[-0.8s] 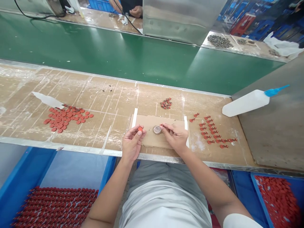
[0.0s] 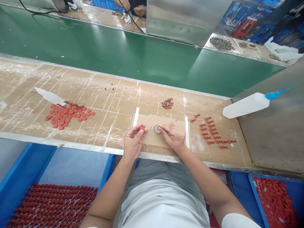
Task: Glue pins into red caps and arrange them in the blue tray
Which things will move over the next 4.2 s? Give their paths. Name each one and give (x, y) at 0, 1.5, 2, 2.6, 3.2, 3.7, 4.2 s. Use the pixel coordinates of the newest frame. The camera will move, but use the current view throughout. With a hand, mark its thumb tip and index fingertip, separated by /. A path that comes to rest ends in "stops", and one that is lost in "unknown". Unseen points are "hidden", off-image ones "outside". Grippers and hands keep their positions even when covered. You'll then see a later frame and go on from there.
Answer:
red round cap: (142, 128) (157, 139) (155, 138) (155, 138) (163, 141) (178, 145) (182, 147)
small red and metal pin: (159, 128) (163, 138) (161, 137) (160, 138) (167, 141) (184, 145) (187, 146)
left hand: (142, 131)/(141, 125) (156, 141)/(155, 136) (155, 141)/(154, 135) (155, 142)/(153, 136) (163, 146)/(161, 139) (177, 150)/(178, 143) (182, 152)/(182, 144)
right hand: (161, 130)/(159, 127) (163, 143)/(166, 137) (161, 143)/(163, 136) (160, 144)/(162, 137) (167, 146)/(169, 141) (182, 150)/(187, 146) (185, 150)/(192, 145)

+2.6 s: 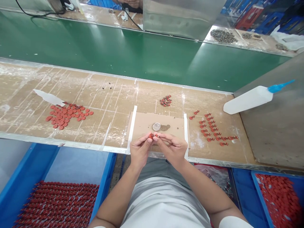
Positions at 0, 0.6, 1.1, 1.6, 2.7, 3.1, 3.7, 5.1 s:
red round cap: (151, 136) (159, 139) (174, 142) (178, 143) (178, 143) (179, 143) (184, 146) (177, 145)
small red and metal pin: (156, 135) (163, 138) (179, 142) (184, 142) (184, 142) (185, 143) (190, 146) (184, 141)
left hand: (151, 140)/(149, 134) (159, 143)/(157, 136) (173, 147)/(173, 140) (178, 149)/(178, 141) (177, 148)/(178, 144) (177, 149)/(181, 145) (182, 151)/(186, 148) (176, 148)/(173, 142)
right hand: (156, 141)/(157, 134) (163, 143)/(165, 138) (178, 147)/(183, 143) (181, 147)/(188, 141) (181, 146)/(187, 141) (182, 146)/(188, 142) (186, 147)/(191, 145) (184, 146)/(183, 139)

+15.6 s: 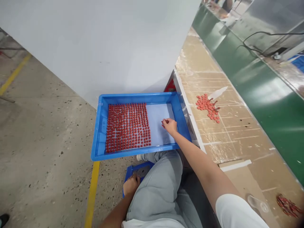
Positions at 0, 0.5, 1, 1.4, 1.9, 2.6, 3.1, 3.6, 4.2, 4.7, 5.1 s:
red cap with pin: hidden hidden hidden hidden (167, 124) (167, 133) (156, 139) (155, 140) stops
right hand: (164, 120)/(163, 123) (158, 120)/(157, 120) (157, 123)/(157, 122) (161, 120)/(162, 117) (166, 127)/(165, 123) (165, 134)/(165, 132) (157, 143)/(154, 140) (156, 144)/(152, 141) stops

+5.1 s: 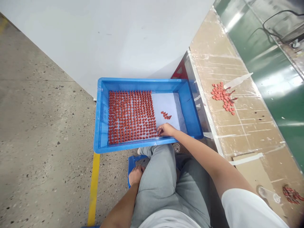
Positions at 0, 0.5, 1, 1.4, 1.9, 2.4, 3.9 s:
red cap with pin: hidden hidden (170, 116) (172, 116) (171, 122) (167, 125) (160, 131)
right hand: (161, 136)/(157, 132) (163, 134)/(160, 130) (171, 119)/(170, 114) (172, 117)/(172, 116) (168, 125)/(169, 123) (169, 128)/(166, 125) (160, 133)/(159, 131)

